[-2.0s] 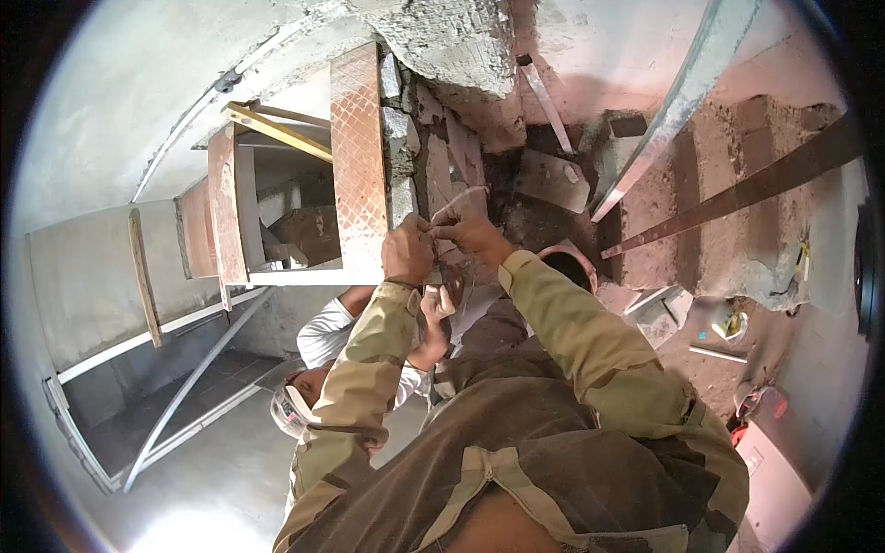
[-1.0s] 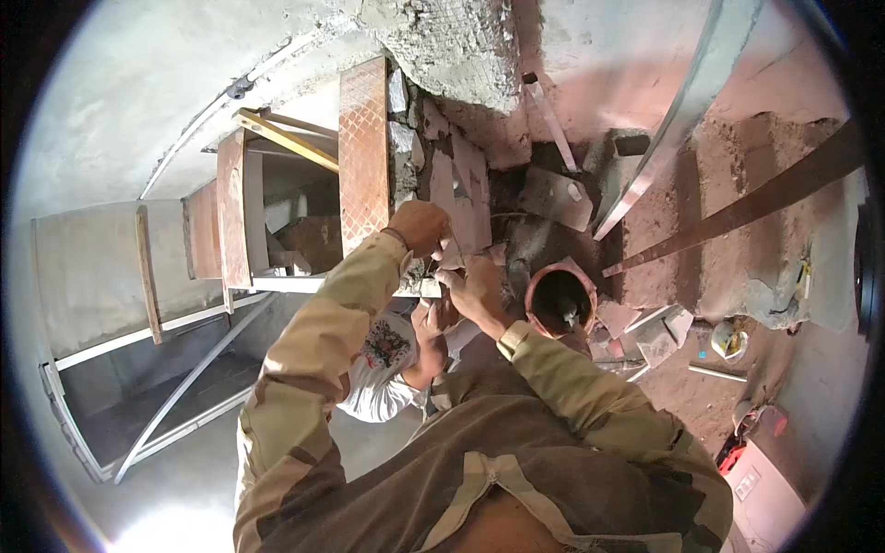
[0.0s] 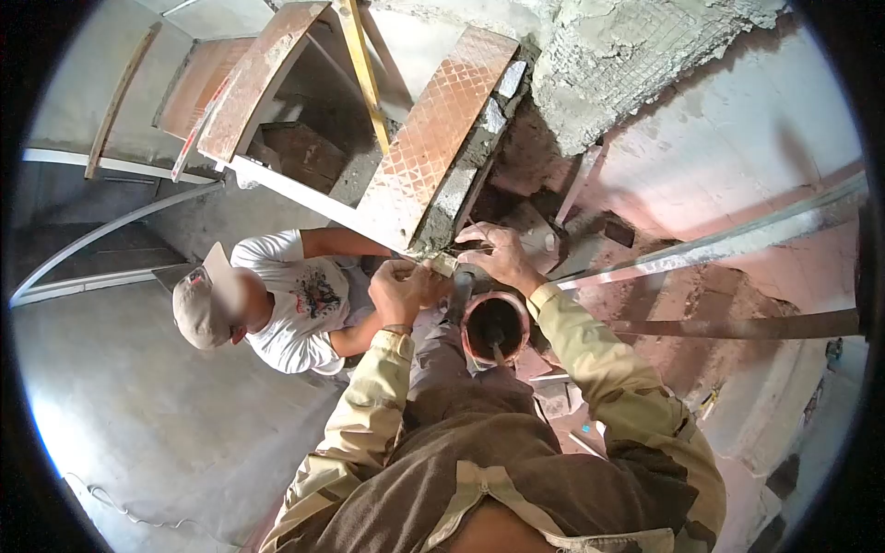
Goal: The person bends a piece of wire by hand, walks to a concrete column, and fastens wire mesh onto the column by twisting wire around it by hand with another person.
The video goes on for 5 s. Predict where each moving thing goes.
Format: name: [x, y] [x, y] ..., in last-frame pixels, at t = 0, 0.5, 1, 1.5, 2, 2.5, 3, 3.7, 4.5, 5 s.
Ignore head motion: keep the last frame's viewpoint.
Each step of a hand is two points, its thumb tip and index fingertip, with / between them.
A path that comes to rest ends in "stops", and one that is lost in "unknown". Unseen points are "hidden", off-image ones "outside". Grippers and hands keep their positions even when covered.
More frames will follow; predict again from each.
long twisted tie wire: [449, 249] [461, 231] [462, 237] [479, 211] [465, 221] [447, 251] [433, 244] [438, 250] [448, 249] [451, 249]
right hand: [464, 256]/[462, 236] [455, 246]/[461, 242] [457, 239]/[476, 244] [471, 250]/[461, 236] [458, 240]/[470, 247] [470, 259]/[469, 237] [473, 248]/[460, 236] stops

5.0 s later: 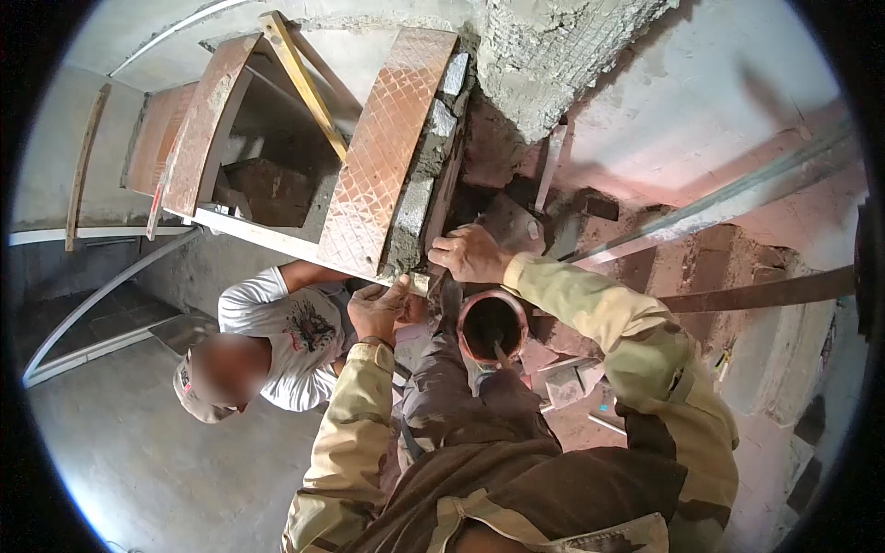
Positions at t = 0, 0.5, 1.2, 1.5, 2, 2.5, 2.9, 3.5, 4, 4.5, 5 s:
long twisted tie wire: [431, 259] [428, 245] [443, 251] [448, 249] [426, 240] stops
orange mortar bucket: [491, 326] [491, 326] [491, 326] [491, 326] [491, 326] [493, 328] [504, 345] [564, 436] [511, 455] [526, 457] hidden
wooden-handled trowel: [501, 354] [501, 354] [501, 354] [501, 354] [501, 354] [503, 357] [500, 371] [554, 458] hidden hidden hidden
left hand: [405, 278]/[388, 288] [405, 281]/[387, 290] [403, 278]/[391, 288] [412, 296]/[381, 304] [474, 344]/[470, 345] [474, 313]/[463, 309] [486, 335]/[473, 324] [526, 407]/[524, 392] [491, 366]/[485, 357] [479, 391]/[477, 385] [463, 331]/[464, 324]
right hand: [443, 261]/[445, 260] [428, 236]/[438, 228] [472, 247]/[469, 249] [478, 229]/[483, 233] [552, 343]/[550, 352] [509, 353]/[508, 355] [503, 372]/[501, 373] [538, 455]/[537, 453] [511, 466]/[506, 465] [543, 423]/[550, 421] [553, 239]/[552, 227]

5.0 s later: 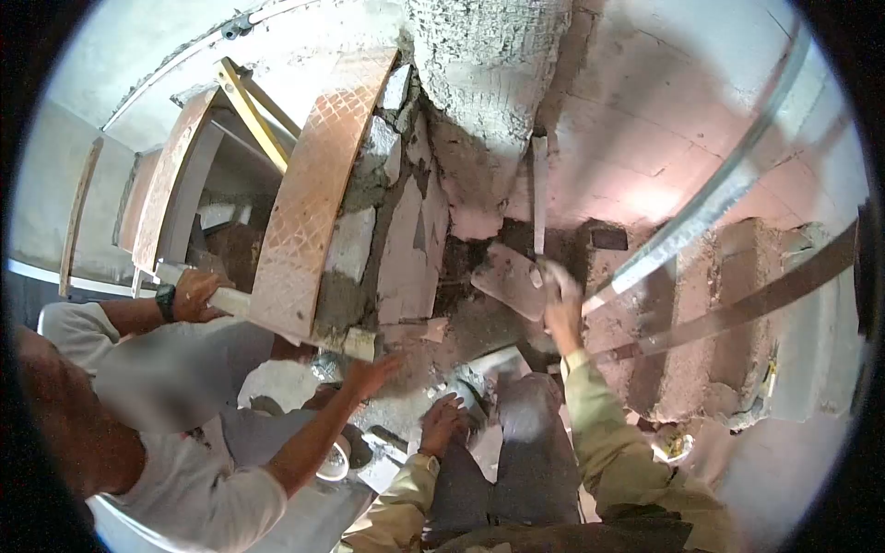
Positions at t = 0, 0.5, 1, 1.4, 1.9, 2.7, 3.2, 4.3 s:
short piece of wire: hidden hidden hidden [505, 240] [477, 239] hidden hidden hidden
left hand: [453, 404]/[456, 395] [475, 285]/[473, 272] [461, 255]/[457, 241] [515, 253]/[512, 231] [477, 247]/[482, 239] [464, 268]/[468, 264] [412, 141]/[394, 135] [345, 299]/[326, 299]
right hand: [549, 274]/[547, 260] [492, 174]/[489, 164] [492, 196]/[487, 194] [510, 236]/[507, 228] [505, 291]/[508, 285] [492, 232]/[494, 228] [509, 210]/[508, 198] [459, 66]/[451, 58]

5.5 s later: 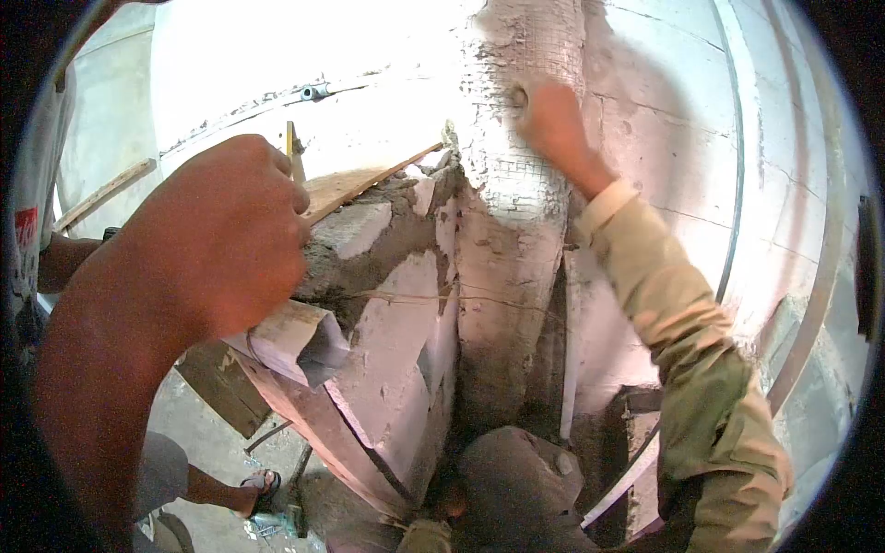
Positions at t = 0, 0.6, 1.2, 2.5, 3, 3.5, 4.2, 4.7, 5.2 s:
metal nail: hidden hidden hidden hidden hidden [565, 81] [546, 78] [533, 77] [528, 75]
left hand: [257, 258]/[242, 256] [258, 266]/[241, 268] [264, 272]/[246, 270] [272, 283]/[259, 284] [268, 286]/[260, 275] [255, 277]/[248, 276] [289, 224]/[265, 227] [267, 145]/[251, 141] [243, 168]/[223, 165]
right hand: [510, 98]/[515, 94] [486, 141]/[501, 128] [469, 134]/[496, 120] [479, 145]/[476, 147] [478, 146]/[477, 144] [571, 88]/[564, 80] [554, 82]/[544, 60] [555, 88]/[556, 75] [551, 78]/[541, 68]

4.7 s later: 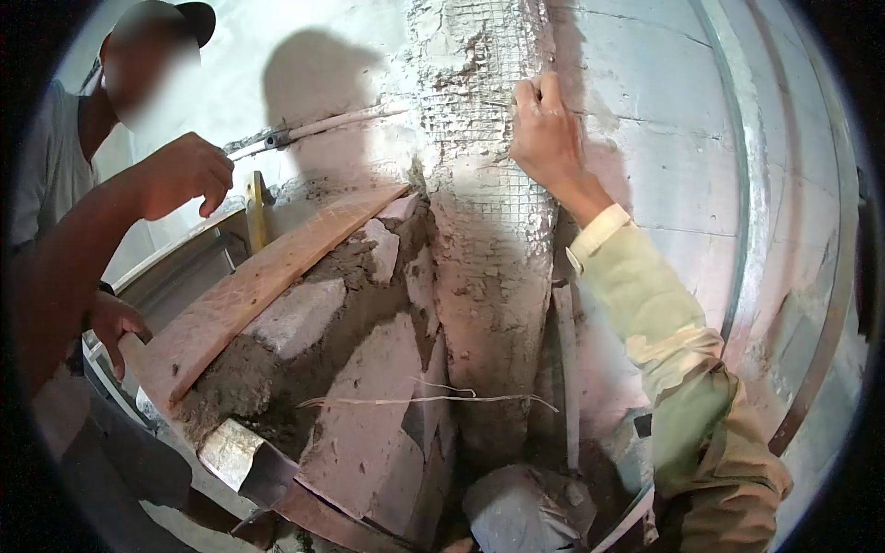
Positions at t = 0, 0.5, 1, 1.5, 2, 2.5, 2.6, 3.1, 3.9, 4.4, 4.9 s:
short piece of wire: hidden hidden hidden hidden hidden hidden hidden [504, 413] [551, 205] [585, 207] [617, 227]
left hand: [212, 219]/[196, 216] [194, 244]/[174, 242] [187, 286]/[159, 291] [159, 333]/[173, 357] [179, 504]/[210, 479] [348, 422]/[356, 413] [359, 384]/[361, 375] [473, 376]/[465, 373] [522, 164]/[529, 152] [507, 152]/[489, 152] [575, 294]/[553, 258]
right hand: [524, 114]/[524, 99] [519, 103]/[506, 92] [525, 97]/[524, 91] [534, 115]/[528, 102] [524, 108]/[527, 98] [516, 106]/[522, 107] [518, 113]/[521, 111] [566, 401]/[561, 398] [564, 222]/[556, 217] [624, 232]/[612, 223] [634, 206]/[622, 203]

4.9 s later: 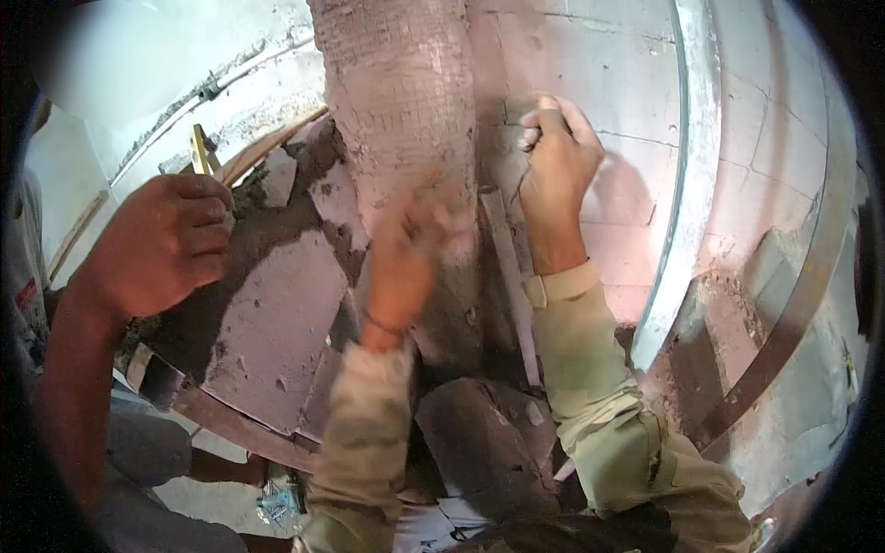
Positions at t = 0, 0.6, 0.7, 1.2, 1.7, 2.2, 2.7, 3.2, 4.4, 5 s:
short piece of wire: [514, 124] [474, 65] [495, 47] outside outside outside [421, 6] outside outside outside
left hand: [450, 199]/[433, 162] [372, 74]/[389, 71] [368, 40]/[387, 41] [361, 20]/[368, 16] [365, 34]/[348, 26] [369, 29]/[355, 22] [395, 54]/[386, 18] [402, 56]/[381, 21] [357, 22]/[345, 28] [364, 29]/[347, 30]
right hand: [534, 99]/[521, 98] [504, 64]/[498, 65] [478, 42]/[475, 42] outside outside outside [407, 9]/[404, 7] outside/[409, 11] outside/[407, 3] outside/[396, 1]

